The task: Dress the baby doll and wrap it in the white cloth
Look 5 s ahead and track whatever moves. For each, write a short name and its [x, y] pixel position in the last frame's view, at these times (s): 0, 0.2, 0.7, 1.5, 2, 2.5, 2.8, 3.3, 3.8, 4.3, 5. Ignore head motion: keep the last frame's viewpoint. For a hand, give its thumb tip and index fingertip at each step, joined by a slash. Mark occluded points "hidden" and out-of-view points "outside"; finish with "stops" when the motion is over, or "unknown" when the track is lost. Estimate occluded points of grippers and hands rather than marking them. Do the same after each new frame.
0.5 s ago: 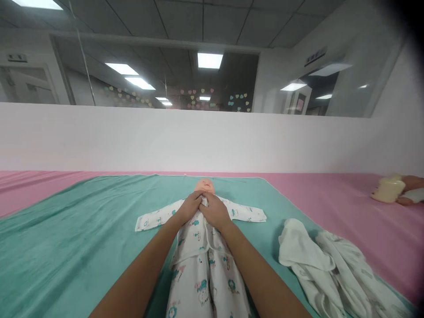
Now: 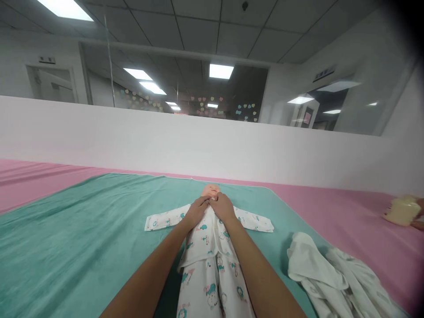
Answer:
left hand: [208, 201]/[214, 197] [209, 202]/[215, 198] [208, 203]/[215, 197] [208, 205]/[215, 199] [208, 206]/[215, 199] [207, 206]/[216, 199] [208, 207]/[217, 208] [210, 212]/[216, 211] [211, 212]/[217, 212] [211, 214]/[217, 212] [209, 216]/[217, 218]
right hand: [213, 199]/[215, 201] [214, 199]/[215, 205] [214, 196]/[215, 203] [216, 204]/[217, 205] [217, 203]/[217, 202] [218, 202]/[220, 200] [220, 209]/[223, 212] [215, 213]/[218, 218] [217, 215]/[218, 222] [218, 214]/[220, 221] [224, 214]/[226, 221]

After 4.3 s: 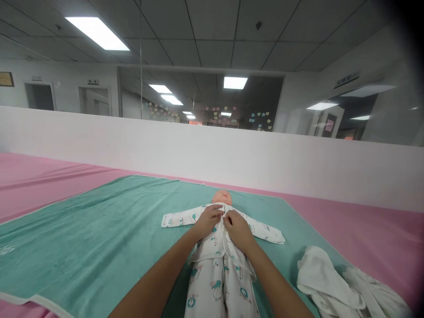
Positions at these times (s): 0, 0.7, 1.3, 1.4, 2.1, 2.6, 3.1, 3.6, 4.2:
left hand: [220, 216]/[226, 215] [219, 218]/[226, 221] [217, 219]/[223, 226] [217, 219]/[223, 227] [217, 219]/[223, 228] [218, 221]/[227, 229] [220, 228]/[228, 236] [194, 222]/[194, 228] [158, 220]/[164, 223]
right hand: [227, 217]/[229, 223] [233, 218]/[234, 224] [219, 231]/[232, 242] [220, 231]/[228, 240] [225, 242]/[231, 252] [228, 233]/[236, 238] [231, 223]/[236, 232] [264, 234]/[270, 242] [286, 239]/[288, 247]

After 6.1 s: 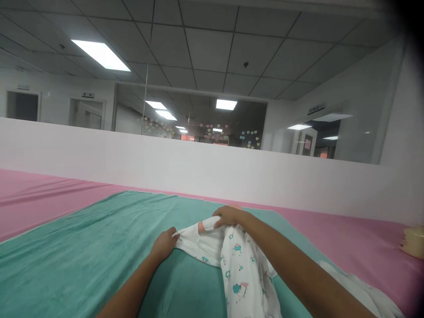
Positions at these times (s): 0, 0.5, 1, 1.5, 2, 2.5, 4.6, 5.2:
white patterned baby shirt: [219, 244] [213, 250] [227, 246] [235, 250] [248, 249] [249, 249] [248, 251] [244, 252]
baby doll: [238, 247] [233, 251] [233, 251] [233, 251] [233, 251] hidden [233, 245] [227, 244]
left hand: [177, 235]/[176, 239] [175, 229]/[175, 234] [177, 225]/[178, 233] [196, 243]/[198, 233] [202, 234]/[208, 225] unknown
right hand: [217, 228]/[214, 221] [205, 236]/[205, 229] [185, 280]/[174, 258] [265, 248]/[262, 235] [280, 241]/[278, 242] [282, 243]/[282, 247] [277, 243]/[276, 246] [283, 245]/[280, 246]

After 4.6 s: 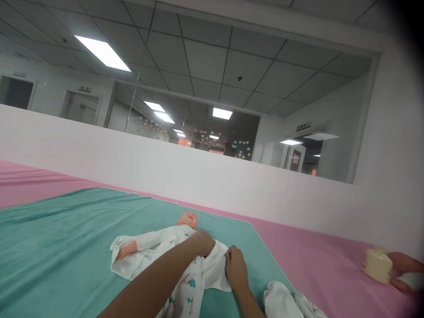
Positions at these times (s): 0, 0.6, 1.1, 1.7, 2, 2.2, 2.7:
white patterned baby shirt: [195, 261] [194, 261] [194, 264] [180, 258] stops
baby doll: [180, 253] [166, 250] [172, 251] [172, 250] [177, 251] stops
left hand: [205, 254]/[206, 254] [197, 245]/[195, 236] [208, 257]/[208, 247] [209, 262]/[210, 253] [210, 243]/[213, 241] [205, 231]/[209, 230] [174, 249]/[170, 240]
right hand: [230, 254]/[228, 258] [238, 256]/[235, 258] [234, 255]/[233, 255] [217, 251]/[214, 244] [196, 259]/[195, 259] [192, 263]/[192, 251] [187, 266]/[194, 247]

